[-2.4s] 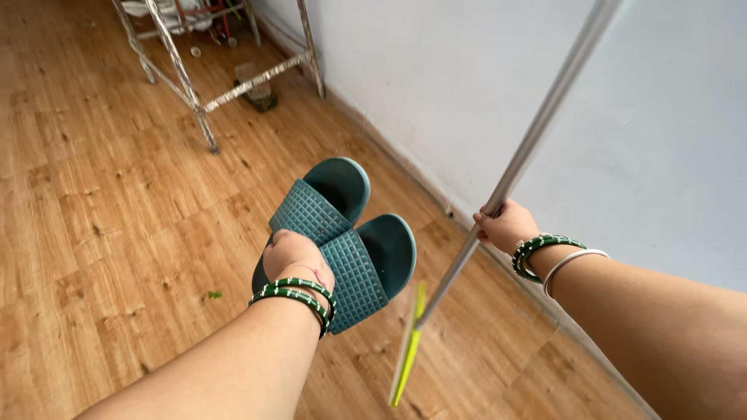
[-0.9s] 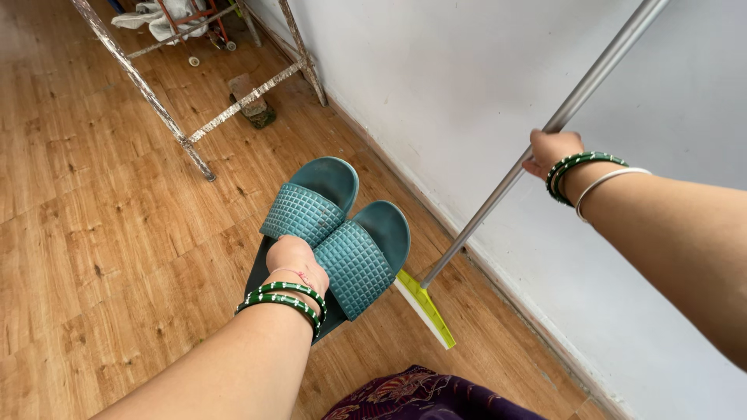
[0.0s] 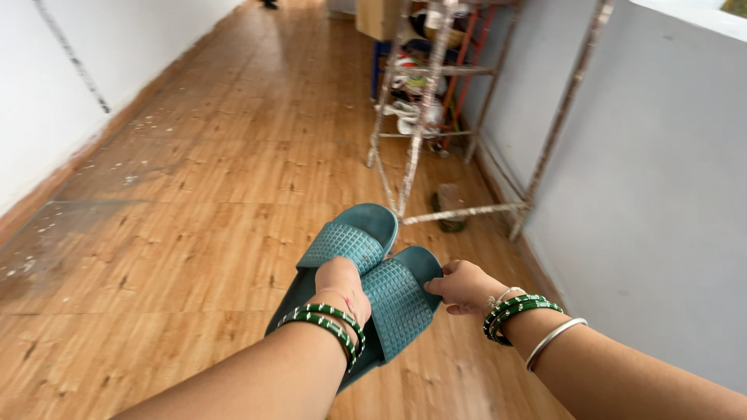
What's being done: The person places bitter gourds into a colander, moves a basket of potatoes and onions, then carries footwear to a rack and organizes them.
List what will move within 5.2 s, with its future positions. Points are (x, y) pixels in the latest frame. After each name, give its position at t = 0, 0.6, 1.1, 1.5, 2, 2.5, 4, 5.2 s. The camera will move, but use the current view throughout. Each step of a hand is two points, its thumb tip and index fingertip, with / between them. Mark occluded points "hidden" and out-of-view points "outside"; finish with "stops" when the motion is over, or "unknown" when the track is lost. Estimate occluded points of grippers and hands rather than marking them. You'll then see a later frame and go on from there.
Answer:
teal slide sandal: (330, 264) (217, 181) (188, 119) (196, 62) (134, 88) (164, 93) outside outside
teal slide sandal: (391, 313) (264, 181) (224, 112) (225, 58) (169, 91) (188, 93) outside outside
left hand: (341, 268)/(343, 280) (240, 182)/(244, 193) (223, 116)/(218, 128) (228, 86)/(225, 81) (169, 123)/(188, 92) (202, 116)/(214, 101) outside outside
right hand: (426, 284)/(438, 274) (285, 179)/(299, 174) (245, 116)/(257, 99) (246, 78)/(263, 60) (197, 108)/(235, 85) (213, 112)/(249, 100) outside outside

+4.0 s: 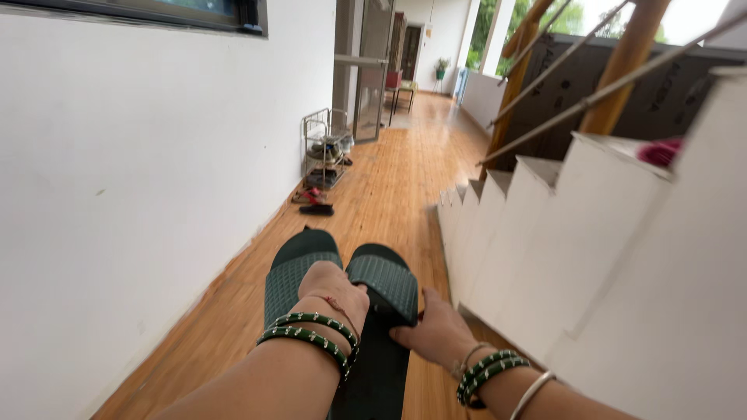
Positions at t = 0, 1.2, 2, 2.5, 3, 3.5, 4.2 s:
teal slide sandal: (292, 299) (356, 131) (359, 112) (345, 113) (330, 128) (316, 131) (319, 134)
teal slide sandal: (379, 329) (390, 127) (385, 107) (372, 104) (345, 115) (330, 123) (325, 126)
metal wire shoe rack: (327, 149) (327, 149) (327, 149) (327, 149) (327, 149) (327, 149) (334, 96)
left hand: (329, 313)/(347, 292) (384, 107)/(384, 104) (384, 87)/(382, 86) (363, 90)/(359, 91) (344, 98)/(341, 100) (332, 101)/(329, 103) (326, 97)/(323, 99)
right hand: (394, 332)/(426, 289) (397, 112)/(400, 110) (394, 90)/(392, 89) (377, 87)/(375, 87) (354, 99)/(350, 98) (340, 107)/(336, 106) (342, 95)/(339, 95)

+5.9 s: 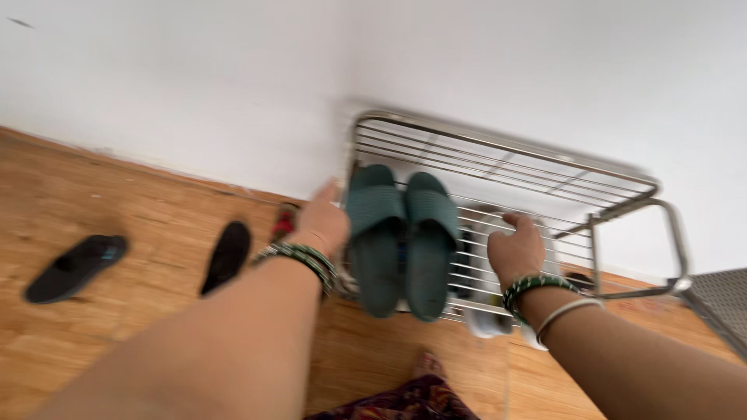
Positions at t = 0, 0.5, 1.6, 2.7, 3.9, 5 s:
teal slide sandal: (430, 245) (430, 245) (430, 245) (430, 245) (430, 245) (395, 233)
black slip-on shoe: (76, 268) (76, 268) (29, 278) (109, 237) (452, 223) (464, 231)
black slip-on shoe: (226, 257) (226, 257) (217, 270) (224, 231) (494, 234) (500, 232)
left hand: (332, 209)/(334, 182) outside/(36, 272) (28, 280)/(40, 276) outside (472, 287)/(469, 274) (392, 285)/(397, 285)
right hand: (500, 239)/(511, 222) (152, 253)/(152, 247) (103, 314)/(120, 308) (41, 302)/(40, 291) (507, 302)/(497, 292) (442, 294)/(441, 287)

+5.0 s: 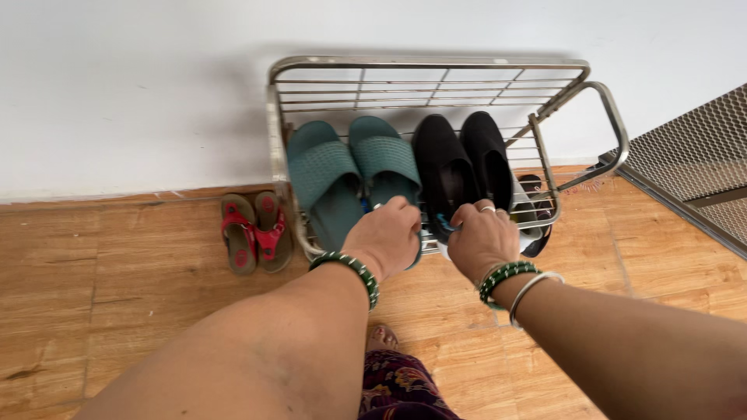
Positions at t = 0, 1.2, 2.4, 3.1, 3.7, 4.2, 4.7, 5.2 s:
teal slide sandal: (388, 181) hidden (399, 168) stops
black slip-on shoe: (488, 163) hidden (502, 141) stops
red thong sandal: (238, 233) (240, 223) (216, 132) (577, 160) (558, 142) (560, 166) stops
red thong sandal: (272, 231) (273, 225) (375, 328) (666, 266) (628, 218) (547, 144) (547, 139) (541, 137)
left hand: (409, 232)/(412, 231) (218, 242)/(224, 225) (113, 248)/(108, 203) (675, 162)/(649, 169) (633, 135)/(616, 146) (566, 156)/(554, 152) (654, 97)/(641, 92) outside
right hand: (459, 232)/(456, 224) (250, 246)/(250, 234) (389, 351)/(399, 335) outside outside (660, 110)/(655, 117) (657, 103)/(650, 105) (721, 180)/(708, 177)

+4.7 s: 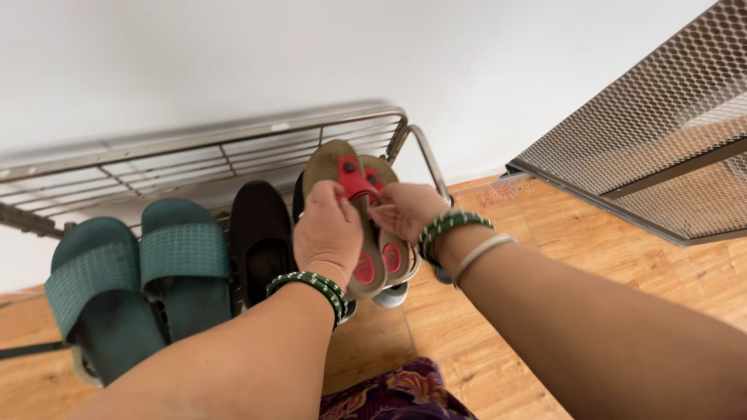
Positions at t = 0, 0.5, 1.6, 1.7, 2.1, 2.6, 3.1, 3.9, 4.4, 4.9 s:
black flip-flop with maroon strap: hidden (554, 205) (452, 219) (457, 218) (530, 199) (715, 206) (223, 379) (164, 295) (186, 283) (162, 322)
black flip-flop with maroon strap: (449, 261) (449, 261) (452, 245) (454, 244) (510, 239) (625, 207) (346, 281) (266, 258) (248, 272) (215, 277)
left hand: (349, 201)/(339, 195) (551, 206)/(548, 196) (438, 235)/(434, 226) (443, 231)/(438, 224) (509, 222)/(492, 214) (610, 184)/(582, 183) (201, 343)/(196, 328) (157, 285)/(162, 271) (193, 287)/(167, 264) (298, 275)/(257, 207)
right hand: (390, 189)/(385, 192) (537, 226)/(530, 222) (440, 229)/(451, 227) (446, 229)/(456, 226) (516, 230)/(513, 222) (659, 197)/(644, 188) (351, 284)/(326, 260) (262, 247)/(258, 234) (239, 268)/(225, 231) (398, 286)/(396, 284)

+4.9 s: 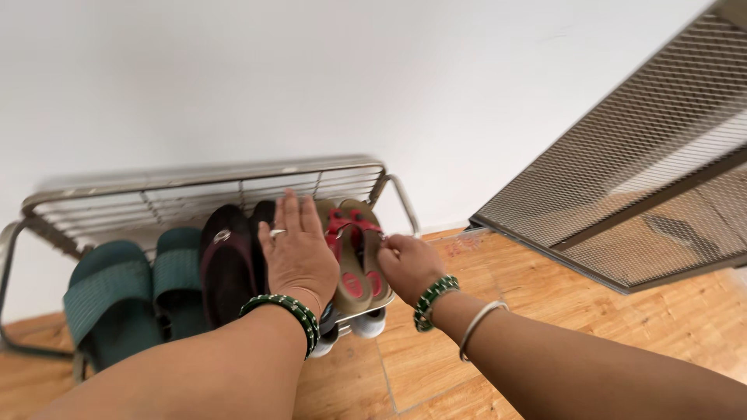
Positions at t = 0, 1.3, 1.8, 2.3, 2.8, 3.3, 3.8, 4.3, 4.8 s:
left hand: (318, 241)/(295, 195) outside outside outside outside outside (732, 227)/(716, 219) (741, 236)/(719, 227) (734, 234)/(728, 233)
right hand: (384, 247)/(382, 252) outside outside outside outside outside outside/(740, 235) outside/(743, 240) outside

